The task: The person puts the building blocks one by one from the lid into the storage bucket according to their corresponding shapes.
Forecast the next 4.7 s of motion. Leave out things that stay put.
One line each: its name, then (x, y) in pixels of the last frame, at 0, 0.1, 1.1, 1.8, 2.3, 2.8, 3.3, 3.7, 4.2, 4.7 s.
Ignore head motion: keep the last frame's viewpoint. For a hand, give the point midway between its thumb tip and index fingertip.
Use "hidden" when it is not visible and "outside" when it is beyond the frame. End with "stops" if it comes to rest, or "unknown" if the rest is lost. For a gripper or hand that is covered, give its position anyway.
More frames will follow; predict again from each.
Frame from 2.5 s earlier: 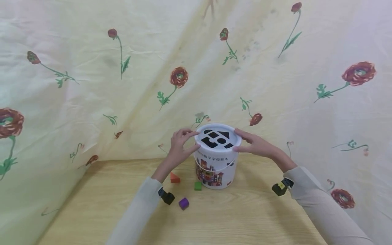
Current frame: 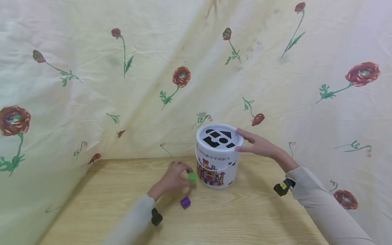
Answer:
green cube block: (192, 177) (190, 174) (195, 138) (222, 137) (227, 141) (230, 141) (231, 143) (232, 143) hidden hidden
left hand: (199, 178) (197, 175) (201, 138) (229, 137) (235, 139) (238, 140) (239, 142) (240, 142) (237, 137) (217, 135)

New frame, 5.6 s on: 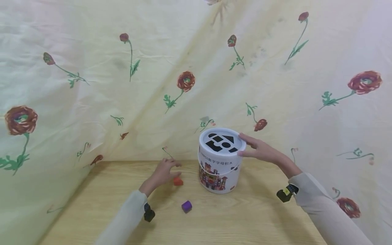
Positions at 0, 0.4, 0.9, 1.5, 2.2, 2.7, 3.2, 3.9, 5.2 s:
orange triangular block: (178, 181) (178, 181) (177, 181) (178, 182) (181, 186) (182, 186) (182, 186) (183, 176) (196, 132)
left hand: (188, 169) (186, 180) (184, 183) (186, 183) (187, 188) (189, 188) (189, 188) (189, 178) (204, 132)

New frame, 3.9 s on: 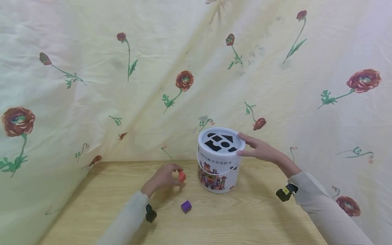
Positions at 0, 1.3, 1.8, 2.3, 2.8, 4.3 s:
orange triangular block: (182, 176) (195, 132) (213, 128) (224, 128) (226, 131) hidden
left hand: (189, 178) (203, 131) (221, 127) (232, 128) (234, 131) (236, 134)

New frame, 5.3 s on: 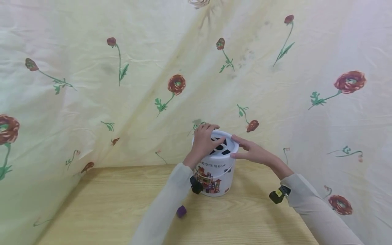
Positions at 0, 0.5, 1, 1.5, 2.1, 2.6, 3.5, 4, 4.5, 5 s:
purple cylinder block: (181, 212) (181, 212) (181, 212) (181, 212) (181, 212) (180, 207) (180, 206) (179, 204) (178, 200) (179, 181)
left hand: (228, 133) (215, 138) (198, 161) (191, 190) (191, 209) (189, 209) (189, 208) (188, 207) (187, 203) (187, 183)

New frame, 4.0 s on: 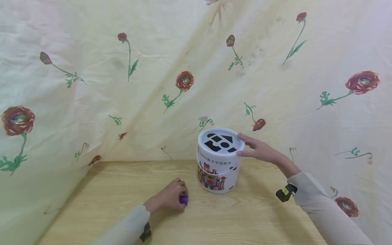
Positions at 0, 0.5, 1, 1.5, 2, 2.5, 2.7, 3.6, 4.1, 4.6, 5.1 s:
purple cylinder block: (184, 199) (183, 195) (184, 176) (187, 151) (203, 137) (219, 135) (222, 136) (226, 140) (225, 140) hidden hidden
left hand: (192, 202) (192, 198) (193, 179) (196, 153) (212, 138) (227, 136) (230, 137) (233, 140) stops

